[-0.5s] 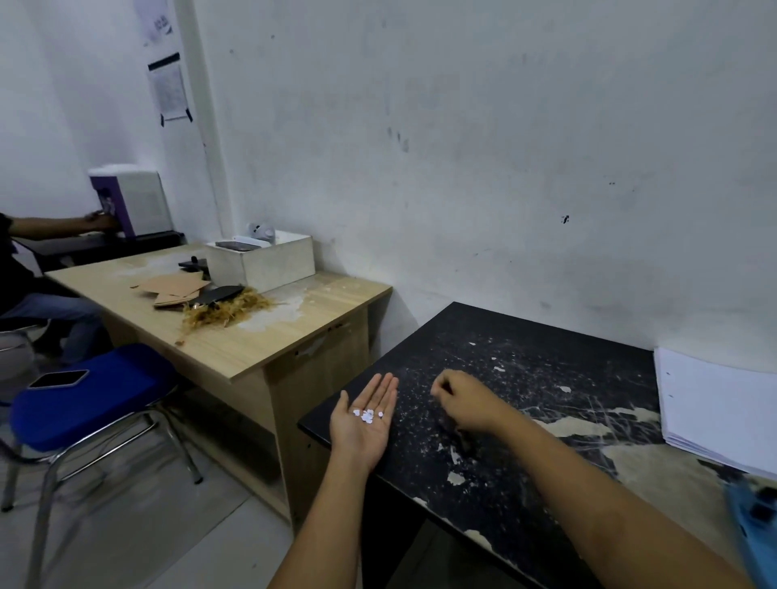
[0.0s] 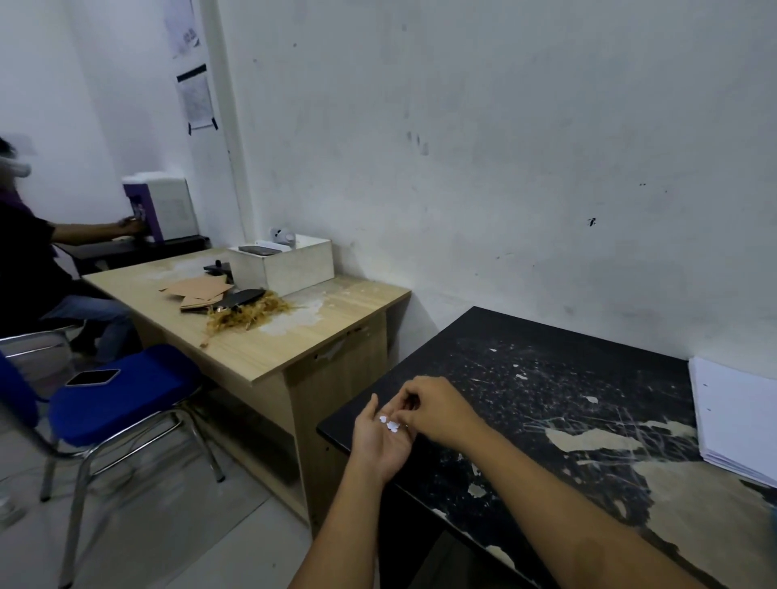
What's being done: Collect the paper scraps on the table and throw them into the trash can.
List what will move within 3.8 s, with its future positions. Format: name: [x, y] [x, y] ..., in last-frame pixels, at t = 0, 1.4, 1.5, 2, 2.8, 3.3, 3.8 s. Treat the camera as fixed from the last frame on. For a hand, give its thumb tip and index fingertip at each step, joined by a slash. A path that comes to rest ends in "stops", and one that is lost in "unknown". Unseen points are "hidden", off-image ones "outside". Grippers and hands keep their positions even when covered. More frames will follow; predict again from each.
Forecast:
bunch of small white paper scraps: [390, 424] [542, 482] [560, 489] outside hidden hidden outside
left hand: [380, 396]/[422, 395] [538, 462]/[575, 452] [558, 468]/[596, 459] outside unknown
right hand: [394, 412]/[396, 405] [584, 537]/[580, 511] [610, 559]/[601, 520] outside unknown

